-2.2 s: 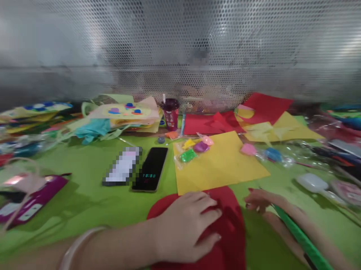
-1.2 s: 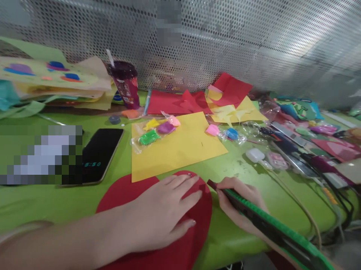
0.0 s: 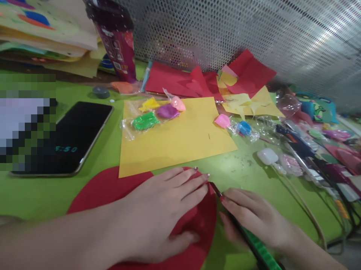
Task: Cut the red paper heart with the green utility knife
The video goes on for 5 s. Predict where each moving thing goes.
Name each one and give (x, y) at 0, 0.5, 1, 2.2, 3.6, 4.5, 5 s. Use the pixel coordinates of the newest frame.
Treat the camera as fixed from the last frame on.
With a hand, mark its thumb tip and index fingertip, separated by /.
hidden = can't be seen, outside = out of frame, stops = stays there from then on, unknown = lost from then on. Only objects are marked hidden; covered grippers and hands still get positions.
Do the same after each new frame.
red paper heart: (147, 227) (147, 221) (149, 220) (146, 229) (139, 249) outside outside
green utility knife: (249, 238) (248, 239) (248, 239) hidden outside outside outside
left hand: (204, 235)/(209, 189) (202, 232)/(208, 189) (201, 231)/(209, 188) (204, 233)/(210, 191) (203, 237)/(210, 188) (199, 197)/(203, 159) outside/(99, 231)
right hand: (229, 207)/(223, 213) (231, 202)/(237, 226) (231, 205)/(238, 228) unknown

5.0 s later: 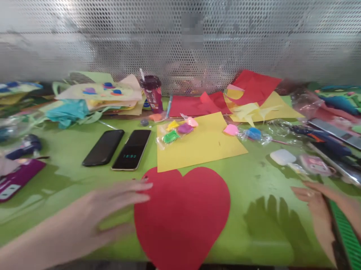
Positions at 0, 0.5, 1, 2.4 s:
red paper heart: (182, 212) (195, 224) (201, 223) (205, 219)
green utility knife: (314, 249) (310, 244) (307, 239) (252, 185)
left hand: (133, 219)/(150, 198) (148, 246)/(165, 208) (168, 249)/(184, 211) (187, 222)/(194, 190)

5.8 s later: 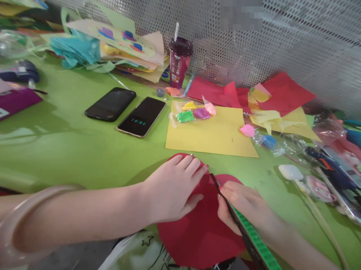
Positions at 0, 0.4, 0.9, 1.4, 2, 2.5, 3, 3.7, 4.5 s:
red paper heart: (200, 214) (200, 215) (206, 216) (208, 216) (211, 212) (205, 209) (202, 211) (202, 215) (202, 216)
green utility knife: (248, 231) (251, 237) (262, 233) (264, 215) (266, 197) (260, 199) (244, 205) (245, 212) (251, 213)
left hand: (202, 194)/(207, 168) (202, 193)/(207, 168) (200, 198)/(199, 171) (191, 204)/(198, 177) (183, 204)/(202, 179) (200, 194)/(202, 168) (200, 193)/(201, 169) (198, 193)/(202, 168) (193, 195)/(198, 172)
right hand: (221, 200)/(227, 213) (221, 203)/(226, 214) (224, 175)/(238, 206) unknown

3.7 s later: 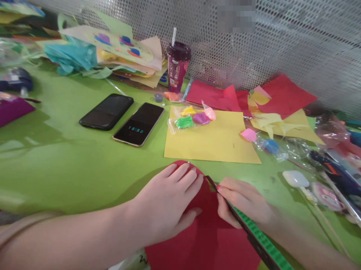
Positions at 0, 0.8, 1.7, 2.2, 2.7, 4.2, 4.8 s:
red paper heart: (204, 232) (204, 232) (202, 228) (204, 231) (209, 260) (180, 208) (178, 212)
green utility knife: (251, 229) (257, 228) (292, 247) (278, 231) outside (273, 216) (259, 224)
left hand: (199, 207)/(203, 178) (194, 209)/(199, 182) (188, 206)/(192, 177) (158, 233)/(175, 204) (177, 242)/(197, 213) (216, 200)/(222, 176) (215, 198)/(221, 178)
right hand: (221, 197)/(217, 204) (236, 189)/(226, 181) (313, 225)/(282, 203) (283, 205)/(257, 186) (305, 203)/(288, 182) (240, 186)/(237, 183) (236, 193)/(234, 191)

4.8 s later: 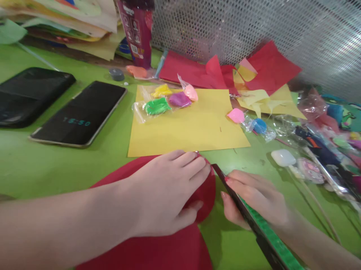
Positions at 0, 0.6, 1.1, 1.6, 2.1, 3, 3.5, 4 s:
red paper heart: (152, 229) (152, 229) (153, 224) (152, 221) (151, 222) (146, 226) (149, 226) (147, 233)
green utility knife: (258, 229) (255, 232) (247, 227) (240, 223) (235, 221) (235, 241) (278, 248) (260, 269)
left hand: (201, 199)/(208, 171) (201, 199)/(207, 172) (202, 197)/(209, 173) (202, 199)/(209, 172) (203, 198)/(209, 175) (201, 202)/(209, 177) (202, 204)/(206, 171) (200, 212)/(208, 175)
right hand: (226, 188)/(225, 187) (224, 194)/(223, 189) (224, 199)/(221, 191) (223, 203)/(220, 195) (218, 206)/(220, 199) (216, 213)/(220, 219) (242, 188)/(229, 173) (241, 198)/(225, 188)

